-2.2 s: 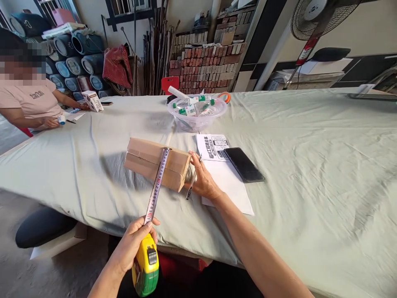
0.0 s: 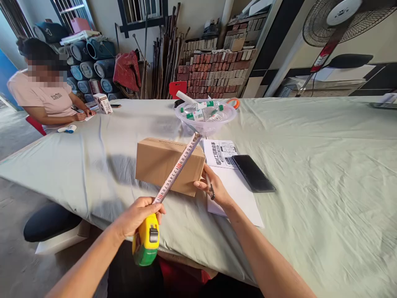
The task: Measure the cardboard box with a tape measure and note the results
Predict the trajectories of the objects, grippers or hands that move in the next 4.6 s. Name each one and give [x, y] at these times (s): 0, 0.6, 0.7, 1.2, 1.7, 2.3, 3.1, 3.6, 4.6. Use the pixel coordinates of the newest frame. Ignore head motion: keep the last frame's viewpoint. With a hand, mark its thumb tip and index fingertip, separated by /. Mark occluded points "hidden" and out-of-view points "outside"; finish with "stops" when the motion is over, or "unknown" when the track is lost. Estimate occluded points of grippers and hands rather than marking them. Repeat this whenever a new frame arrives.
brown cardboard box: [169, 166] [178, 152] [177, 151] [158, 157] stops
yellow and green tape measure: [147, 238] [168, 243] [168, 242] [172, 236] [202, 205] [198, 203] stops
clear pen with black ends: [210, 187] [228, 179] [226, 179] [194, 185] [239, 178] stops
left hand: [164, 204]/[162, 213] [176, 206]/[177, 214] [176, 206]/[177, 214] [180, 202]/[180, 206] [210, 182]/[217, 183] [209, 180]/[212, 183] stops
right hand: [195, 181]/[193, 158] [210, 170]/[201, 158] [209, 170]/[201, 158] [185, 180]/[193, 157] [220, 166]/[217, 175] [217, 169]/[216, 179] [217, 170]/[218, 180] [218, 169]/[219, 179] [219, 170]/[221, 180]

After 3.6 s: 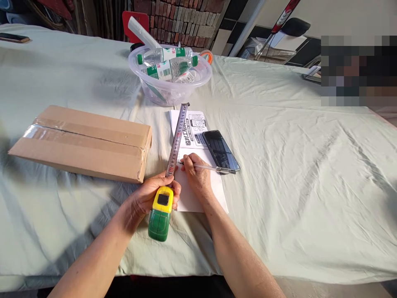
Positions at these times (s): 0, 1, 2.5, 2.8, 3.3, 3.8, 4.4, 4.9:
brown cardboard box: [87, 144] [87, 144] [87, 144] [87, 144] [87, 144] [99, 161] [97, 168] [114, 161]
yellow and green tape measure: [161, 213] [162, 214] [161, 224] [168, 229] [85, 273] [65, 220] [60, 286] outside
clear pen with black ends: [206, 166] [206, 167] [212, 184] [200, 182] [177, 184] [174, 185] [159, 200] [168, 189]
left hand: [175, 176]/[178, 177] [175, 177]/[178, 177] [177, 183]/[179, 188] [177, 196]/[177, 189] [78, 226]/[77, 202] [56, 196]/[55, 187] [40, 250]/[44, 224] [128, 278]/[140, 268]
right hand: [186, 155]/[186, 167] [186, 156]/[188, 168] [192, 162]/[178, 158] [178, 162]/[178, 162] [162, 174]/[165, 146] [149, 197]/[175, 138] [139, 204]/[163, 146] [155, 184]/[173, 142]

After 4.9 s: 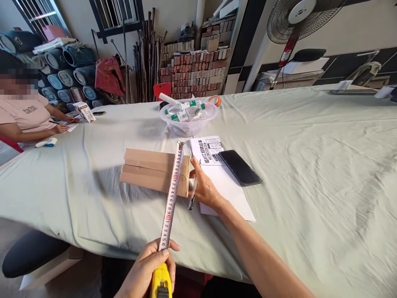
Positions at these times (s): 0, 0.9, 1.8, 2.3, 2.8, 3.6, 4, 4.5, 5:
brown cardboard box: [156, 171] [160, 167] [167, 172] [171, 174] [170, 167] [182, 145] [155, 157] stops
yellow and green tape measure: [161, 282] outside [108, 249] [87, 196] [110, 231] [159, 258] [168, 245] [194, 211] [187, 208]
clear pen with black ends: [194, 192] [196, 191] [206, 191] [213, 191] [208, 182] [218, 174] [182, 186] [233, 174] [225, 179]
left hand: [167, 248]/[176, 248] [165, 264]/[173, 267] [136, 222]/[137, 226] [116, 189]/[117, 190] [136, 208]/[137, 212] [169, 219]/[172, 225] [176, 209]/[178, 214] [201, 188]/[203, 186] [198, 186]/[198, 189]

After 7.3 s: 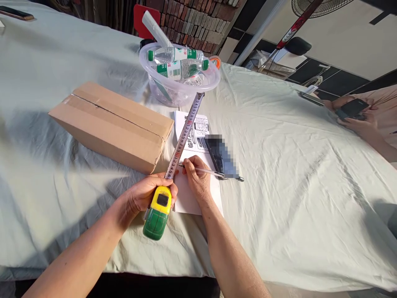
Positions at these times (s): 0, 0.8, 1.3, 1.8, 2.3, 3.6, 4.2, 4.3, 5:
clear pen with black ends: [211, 171] [211, 172] [211, 172] [210, 172] [213, 171] [208, 165] [218, 170] [223, 172] [207, 170]
left hand: [174, 182]/[176, 181] [174, 182]/[176, 181] [174, 182]/[177, 180] [174, 182]/[176, 180] [174, 180]/[175, 181] [176, 187]/[176, 189] [174, 185]/[183, 181] [175, 185]/[183, 183] [175, 183]/[176, 184]
right hand: [187, 158]/[186, 169] [186, 158]/[186, 168] [185, 158]/[185, 168] [185, 158]/[185, 169] [187, 155]/[186, 168] [188, 154]/[187, 168] [200, 154]/[192, 164] [202, 154]/[194, 164] [190, 157]/[186, 168]

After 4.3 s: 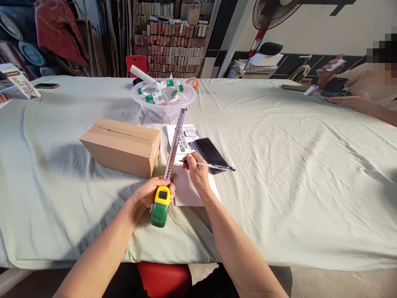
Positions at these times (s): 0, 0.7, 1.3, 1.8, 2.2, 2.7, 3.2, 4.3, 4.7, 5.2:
clear pen with black ends: [207, 165] [196, 166] [206, 166] [197, 167] stops
left hand: [171, 182]/[178, 180] [171, 181]/[172, 181] stops
right hand: [188, 154]/[184, 163] [181, 159]/[180, 169] [187, 157]/[184, 165] [180, 160]/[181, 170] stops

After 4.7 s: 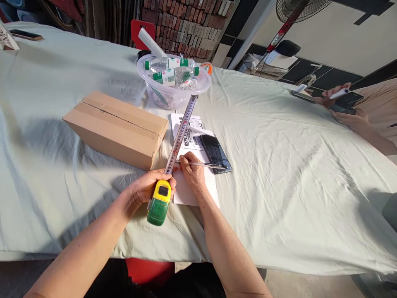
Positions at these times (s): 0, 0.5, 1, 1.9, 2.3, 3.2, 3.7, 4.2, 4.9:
clear pen with black ends: [201, 164] [201, 164] [201, 164] [202, 163] [205, 164] [205, 164] [202, 163] [204, 164] [211, 168]
right hand: [182, 156]/[186, 165] [182, 156]/[186, 166] [182, 156]/[186, 165] [183, 156]/[186, 166] [185, 155]/[188, 165] [185, 155]/[189, 165] [184, 156]/[188, 166] [185, 156]/[189, 165] [192, 151]/[190, 159]

